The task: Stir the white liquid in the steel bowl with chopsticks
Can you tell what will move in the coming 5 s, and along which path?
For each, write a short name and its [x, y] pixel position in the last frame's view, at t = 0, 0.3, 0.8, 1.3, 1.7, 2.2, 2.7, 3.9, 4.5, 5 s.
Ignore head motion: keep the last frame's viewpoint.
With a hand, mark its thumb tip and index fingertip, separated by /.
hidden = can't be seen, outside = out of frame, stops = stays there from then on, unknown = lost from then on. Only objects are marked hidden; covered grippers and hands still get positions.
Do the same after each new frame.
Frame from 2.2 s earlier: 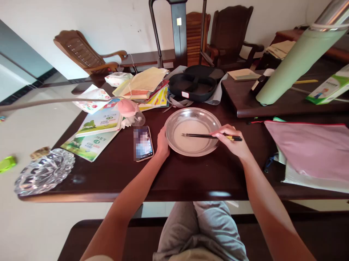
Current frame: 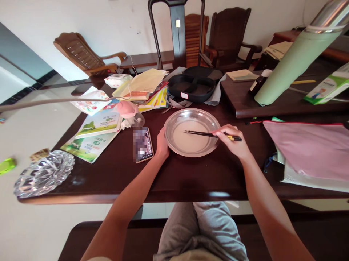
pair of black chopsticks with gold bands: [213, 135] [223, 140] [229, 138] [232, 136] [217, 134] [211, 137] [211, 138] [222, 134] [227, 134] [218, 134]
right hand: [215, 132]/[213, 137] [229, 128]/[224, 139] [236, 125]/[228, 137] [240, 124]/[231, 136] [218, 129]/[216, 135] [212, 135]/[210, 139] [212, 135]/[209, 139] [225, 127]/[221, 135] [232, 125]/[225, 133] [220, 129]/[217, 135]

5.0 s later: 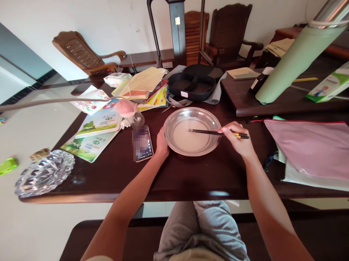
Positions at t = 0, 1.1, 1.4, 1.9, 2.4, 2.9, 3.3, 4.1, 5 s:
pair of black chopsticks with gold bands: [219, 133] [220, 133] [219, 139] [224, 138] [226, 138] [230, 136] [229, 134] [212, 136] [219, 138]
right hand: [221, 127]/[217, 134] [222, 127]/[218, 134] [223, 130]/[219, 138] [228, 128]/[224, 138] [231, 127]/[227, 138] [234, 125]/[227, 136] [235, 123]/[228, 134] [216, 133]/[212, 137] [223, 129]/[218, 138]

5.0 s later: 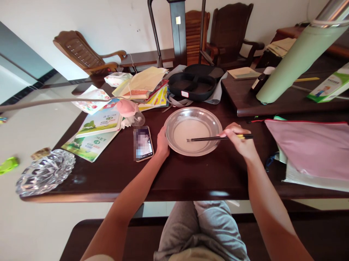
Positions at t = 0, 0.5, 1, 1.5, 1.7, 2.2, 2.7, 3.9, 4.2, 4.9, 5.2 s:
pair of black chopsticks with gold bands: [220, 138] [222, 138] [221, 139] [219, 138] [220, 132] [222, 132] [224, 133] [225, 138] [221, 133] [227, 137] [222, 133]
right hand: [224, 129]/[219, 138] [225, 129]/[221, 137] [225, 129]/[220, 137] [223, 130]/[219, 138] [223, 127]/[219, 134] [224, 127]/[220, 133] [228, 126]/[222, 133] [232, 125]/[226, 137] [225, 127]/[220, 134] [233, 125]/[227, 137] [225, 127]/[220, 134]

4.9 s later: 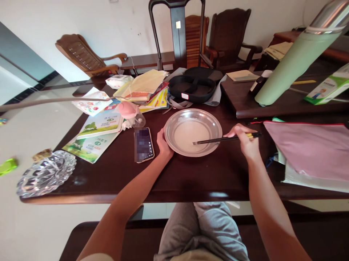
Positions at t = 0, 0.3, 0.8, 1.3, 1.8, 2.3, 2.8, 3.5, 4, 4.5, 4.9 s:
pair of black chopsticks with gold bands: [227, 138] [222, 134] [215, 135] [214, 135] [215, 134] [213, 135] [212, 136] [228, 134] [226, 134] [225, 134] [215, 134]
left hand: [163, 125]/[168, 132] [162, 125]/[168, 130] [162, 125]/[168, 128] stops
right hand: [232, 127]/[226, 138] [225, 129]/[220, 135] [218, 132]/[214, 137] [216, 133]/[213, 137] [218, 132]/[213, 136] [216, 133]/[212, 137] [213, 133]/[212, 138] [234, 125]/[227, 135] [231, 126]/[225, 136] [228, 126]/[223, 135] [216, 132]/[215, 136]

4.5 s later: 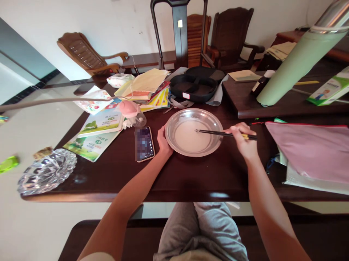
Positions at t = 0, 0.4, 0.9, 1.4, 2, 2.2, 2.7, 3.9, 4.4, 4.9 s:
pair of black chopsticks with gold bands: [226, 134] [216, 134] [215, 135] [214, 135] [223, 133] [227, 138] [228, 139] [214, 136] stops
right hand: [230, 126]/[224, 135] [217, 131]/[216, 136] [217, 132]/[215, 137] [216, 133]/[214, 138] [225, 128]/[221, 135] [233, 127]/[226, 138] [234, 127]/[228, 138] [216, 133]/[214, 138] stops

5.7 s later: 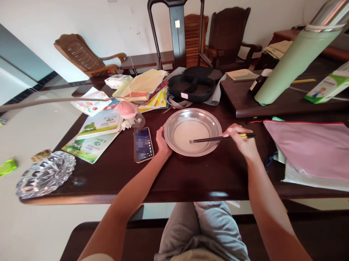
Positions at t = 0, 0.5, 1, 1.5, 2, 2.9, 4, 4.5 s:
pair of black chopsticks with gold bands: [222, 138] [221, 138] [220, 139] [221, 138] [220, 138] [230, 136] [220, 138] [222, 138]
right hand: [226, 129]/[222, 137] [226, 128]/[222, 138] [225, 130]/[221, 138] [225, 128]/[221, 137] [224, 129]/[220, 138] [235, 124]/[228, 135] [224, 129]/[220, 137] [228, 127]/[222, 137]

